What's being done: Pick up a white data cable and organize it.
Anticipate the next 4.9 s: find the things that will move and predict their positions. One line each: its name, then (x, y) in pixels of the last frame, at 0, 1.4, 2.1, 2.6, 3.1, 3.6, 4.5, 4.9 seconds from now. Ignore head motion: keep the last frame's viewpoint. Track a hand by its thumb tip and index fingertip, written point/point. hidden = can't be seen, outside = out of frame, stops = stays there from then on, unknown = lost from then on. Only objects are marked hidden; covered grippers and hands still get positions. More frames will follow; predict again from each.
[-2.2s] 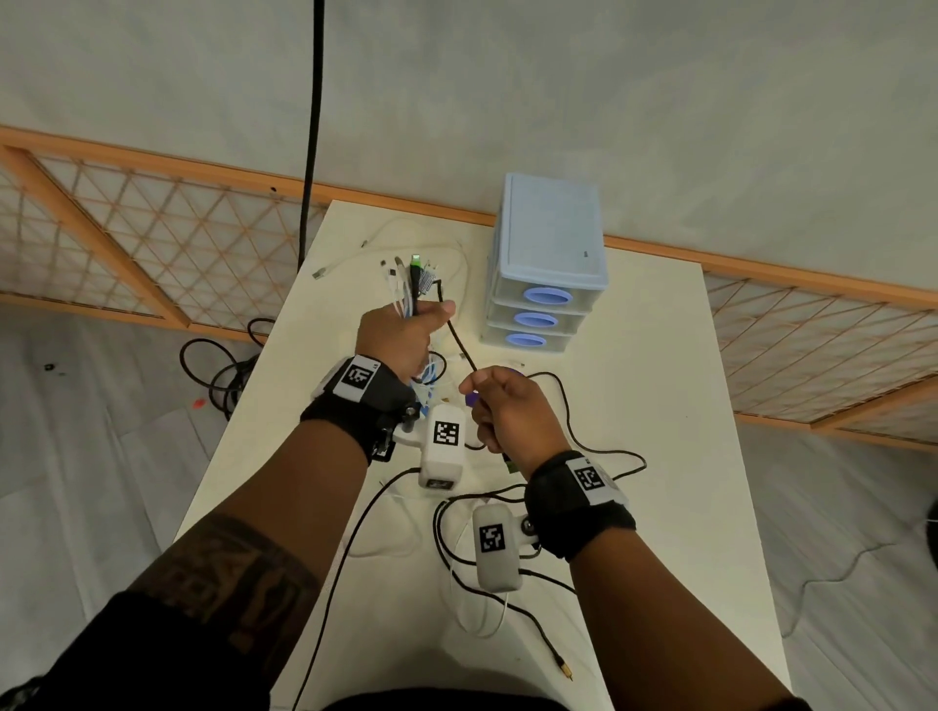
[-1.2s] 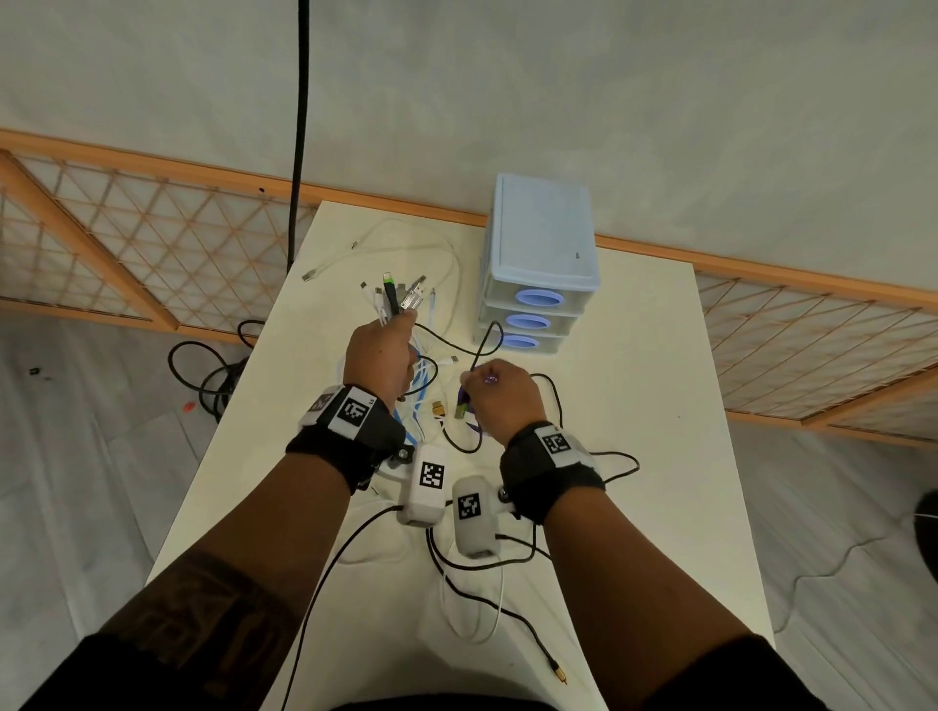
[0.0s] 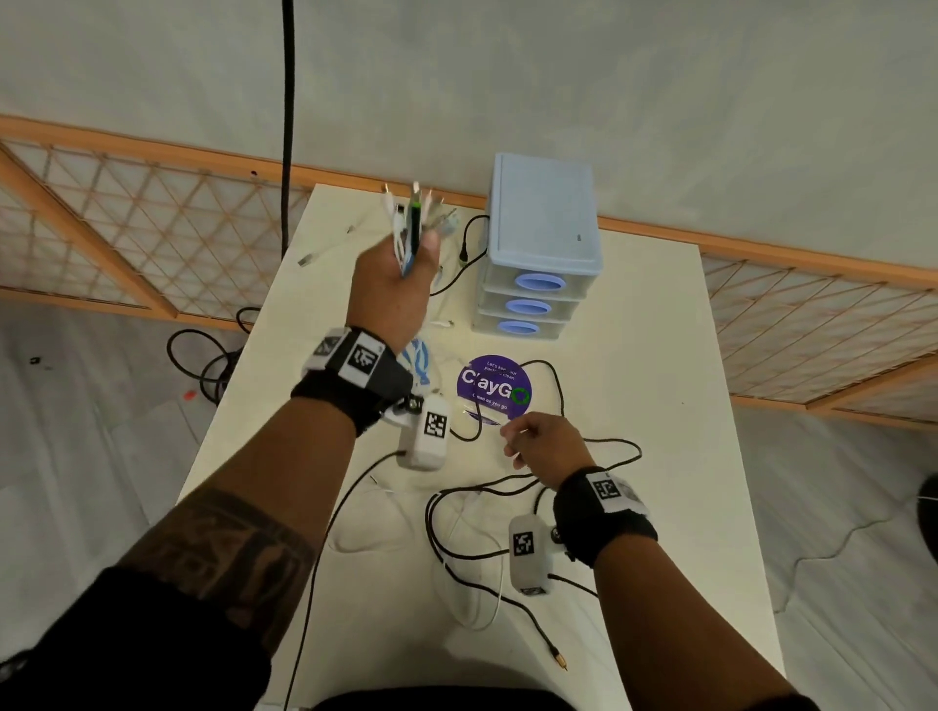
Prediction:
bundle of white, blue and black cables: (409, 239) (422, 292) (441, 303) (403, 280) (441, 308) (445, 305) (431, 299) (440, 312)
white data cable: (484, 491) (481, 377) (468, 383) (436, 385) (480, 351) (477, 342) (461, 354) (466, 351)
left hand: (428, 231)/(444, 257) (444, 284)/(427, 324) (467, 304)/(463, 343) (404, 257)/(414, 301) (470, 317)/(421, 350) (478, 324)/(436, 335) (470, 319)/(431, 334) (476, 333)/(427, 340)
right hand: (517, 435)/(503, 439) (492, 354)/(483, 351) (461, 337)/(479, 342) (450, 378)/(468, 425) (493, 345)/(471, 359) (480, 339)/(461, 359) (476, 355)/(461, 383) (476, 349)/(464, 378)

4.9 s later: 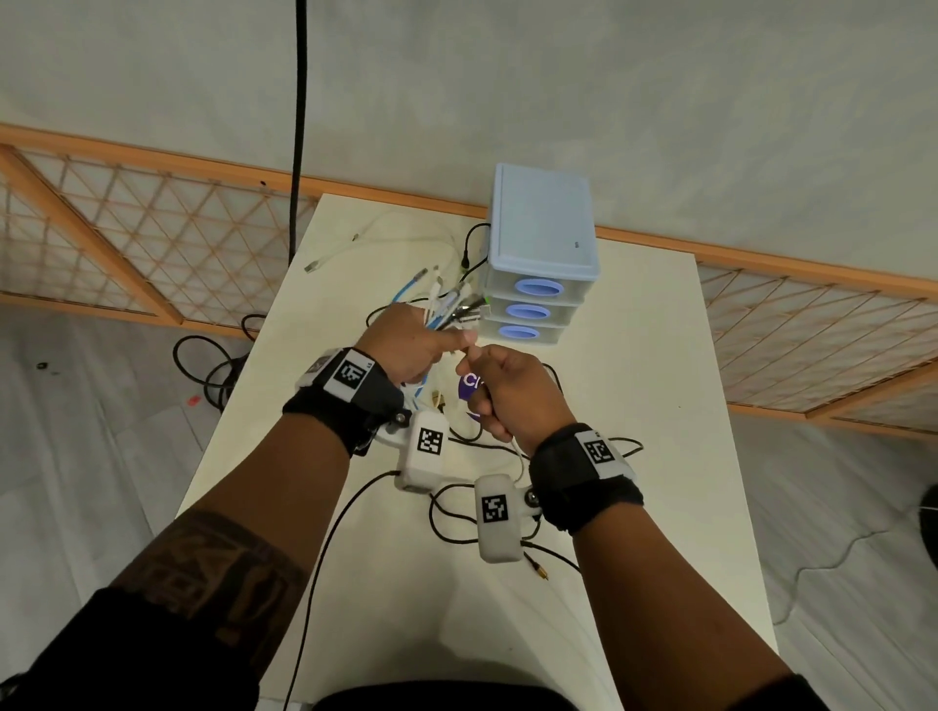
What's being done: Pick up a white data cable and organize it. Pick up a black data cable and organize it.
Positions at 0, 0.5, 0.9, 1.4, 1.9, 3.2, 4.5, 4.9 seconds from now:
bundle of white, blue and black cables: (443, 314) (402, 273) (436, 311) (411, 301) (382, 299) (423, 318) (430, 286) (432, 309)
black data cable: (471, 261) (464, 273) (470, 263) (471, 265) (455, 274) (469, 265) (473, 255) (470, 251)
white data cable: (467, 346) (460, 343) (475, 370) (484, 302) (532, 318) hidden (554, 347) (550, 340)
black cable with gold plugs: (451, 493) (451, 493) (451, 493) (451, 493) (451, 493) (478, 430) (451, 375) (447, 379)
left hand: (477, 334)/(429, 341) (435, 273)/(433, 296) (470, 334)/(433, 348) (432, 308)/(406, 344) (410, 296)/(392, 342) (456, 303)/(428, 344) (444, 277)/(454, 339) (475, 323)/(443, 352)
right hand: (477, 349)/(465, 377) (491, 392)/(482, 417) (483, 375)/(465, 400) (484, 395)/(470, 412) (463, 361)/(459, 346) (502, 339)/(492, 342) (452, 379)/(448, 422) (505, 350)/(506, 384)

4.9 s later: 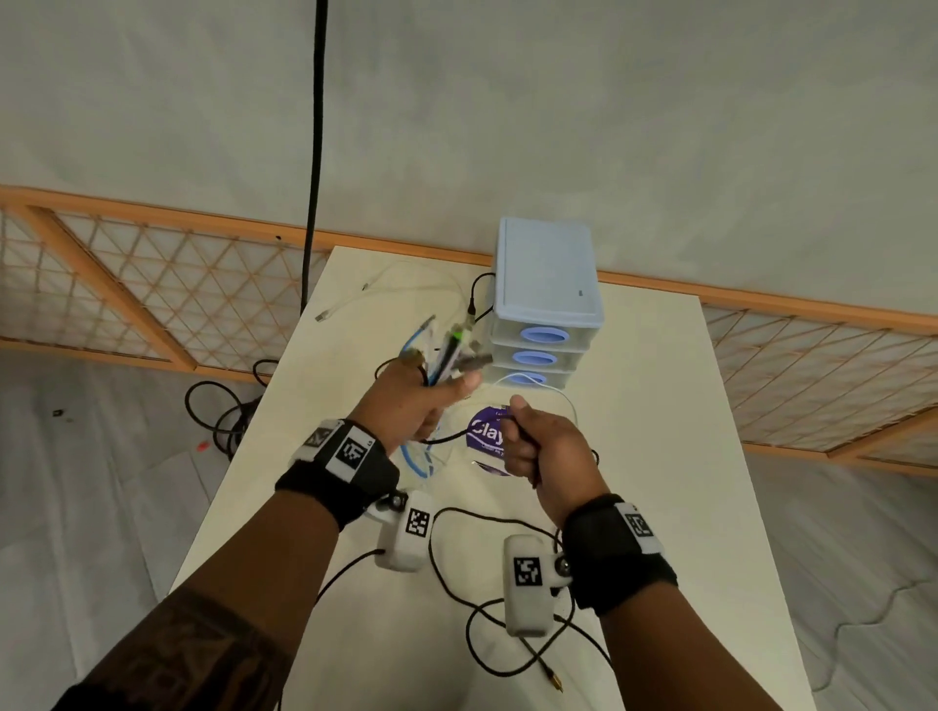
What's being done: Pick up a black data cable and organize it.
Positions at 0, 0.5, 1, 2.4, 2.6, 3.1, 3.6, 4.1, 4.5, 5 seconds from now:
bundle of white, blue and black cables: (440, 362) (420, 341) (418, 346) (439, 367) (427, 351) (425, 365) (392, 342) (392, 334) (430, 368) (388, 327)
white data cable: (557, 391) (574, 403) (566, 404) (576, 416) (567, 412) (572, 416) stops
black cable with gold plugs: (454, 437) (472, 390) (465, 405) (497, 389) (468, 392) (473, 400) (453, 404) (452, 401) (456, 378) (448, 401)
left hand: (481, 376)/(450, 403) (454, 348)/(453, 380) (452, 352)/(459, 376) (479, 398)/(438, 404) (461, 380)/(421, 386) (465, 375)/(459, 405) (426, 341)/(423, 368) (434, 345)/(419, 365) (478, 389)/(452, 407) (422, 331)/(401, 354)
right hand: (513, 401)/(514, 436) (480, 410)/(465, 438) (489, 426)/(470, 446) (479, 435)/(460, 444) (469, 421)/(447, 438) (479, 429)/(467, 454) (479, 443)/(471, 477) (477, 432)/(471, 469) (468, 410)/(460, 448) (479, 435)/(472, 475)

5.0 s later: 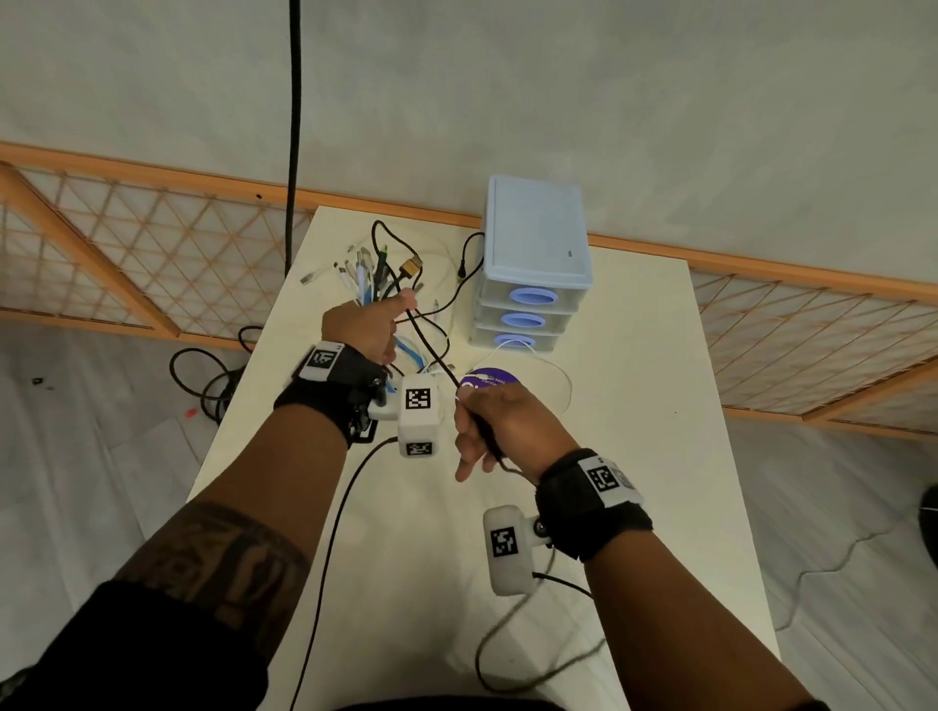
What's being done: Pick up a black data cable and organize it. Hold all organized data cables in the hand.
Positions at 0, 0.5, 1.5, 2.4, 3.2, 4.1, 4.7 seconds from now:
bundle of white, blue and black cables: (375, 286) (378, 292) (410, 307) (427, 318) (436, 331) (404, 342) (454, 362)
black data cable: (463, 279) (462, 281) (463, 284) (467, 264) (470, 256) (468, 260) hidden
black cable with gold plugs: (437, 359) (434, 359) (459, 350) (450, 359) (376, 270) (366, 281) (356, 293)
left hand: (410, 291)/(389, 314) (415, 298)/(408, 318) (444, 336)/(433, 348) (457, 343)/(422, 353) (461, 353)/(457, 365) (418, 347)/(421, 377) (469, 393)/(459, 406)
right hand: (468, 393)/(461, 430) (461, 399)/(462, 433) (462, 390)/(456, 427) (458, 374)/(449, 409) (467, 405)/(454, 424) (453, 356)/(448, 355) (422, 326)/(450, 301)

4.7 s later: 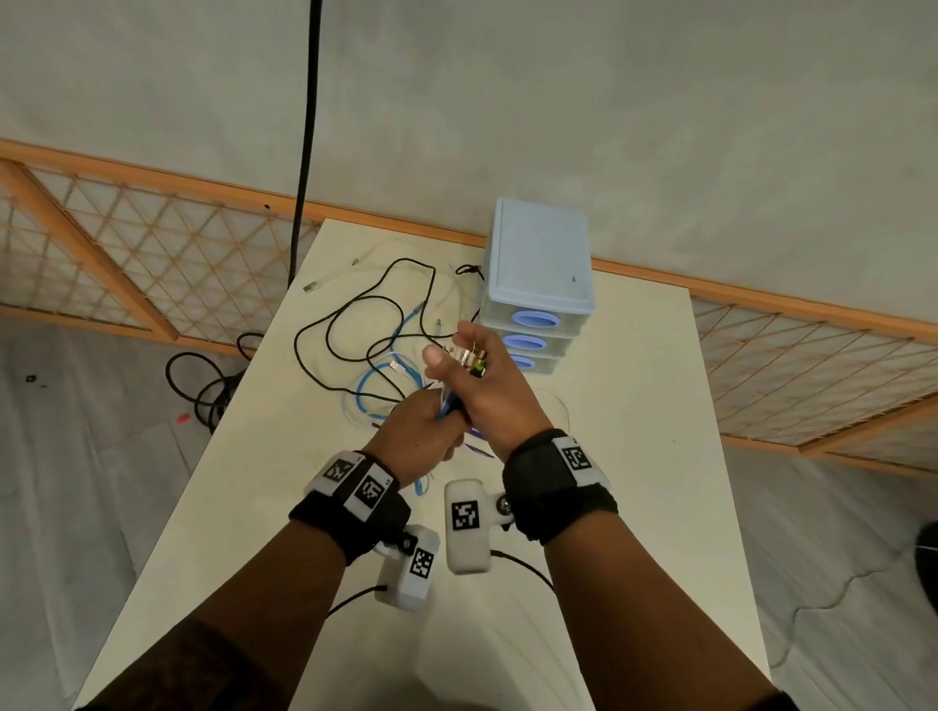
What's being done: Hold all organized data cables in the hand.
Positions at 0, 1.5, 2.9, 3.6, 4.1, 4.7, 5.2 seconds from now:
bundle of white, blue and black cables: (454, 384) (460, 279) (424, 403) (408, 302) (419, 341) (417, 328) (397, 301)
black cable with gold plugs: (359, 311) hidden (366, 340) (397, 409) (405, 451) (408, 448) hidden
left hand: (468, 415)/(457, 428) (525, 264)/(478, 309) (480, 447)/(451, 443) (428, 276)/(441, 308) (484, 343)/(449, 354) (464, 334)/(453, 335) (418, 268)/(424, 292)
right hand: (424, 347)/(453, 322) (415, 378)/(429, 364) (432, 414)/(469, 351) (446, 380)/(454, 414) (436, 399)/(433, 380) (433, 401)/(444, 377) (425, 411)/(444, 440)

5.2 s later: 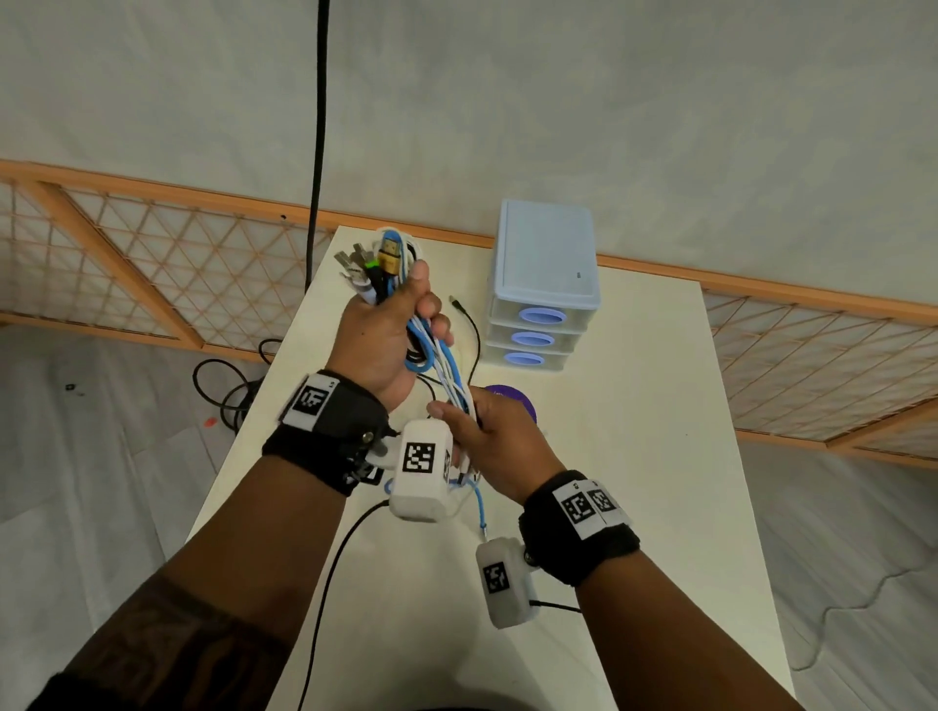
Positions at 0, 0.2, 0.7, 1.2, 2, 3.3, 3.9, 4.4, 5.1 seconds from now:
bundle of white, blue and black cables: (403, 301) (399, 300) (442, 383) (421, 379) (406, 326) (429, 317) (398, 273) (403, 281) (443, 370)
black cable with gold plugs: hidden hidden hidden (404, 463) (423, 429) (369, 560) (371, 552) (374, 547) (452, 512)
left hand: (422, 268)/(428, 290) (440, 273)/(427, 306) (470, 452)/(481, 399) (445, 413)/(438, 405) (425, 336)/(418, 346) (463, 313)/(462, 313) (427, 243)/(420, 261) (430, 251)/(426, 271) (489, 406)/(467, 391)
right hand: (433, 404)/(451, 432) (427, 428)/(456, 453) (441, 418)/(462, 381) (441, 389)/(458, 360) (460, 342)/(460, 359) (436, 380)/(453, 335) (442, 402)/(454, 409) (441, 397)/(451, 419) (466, 384)/(454, 378)

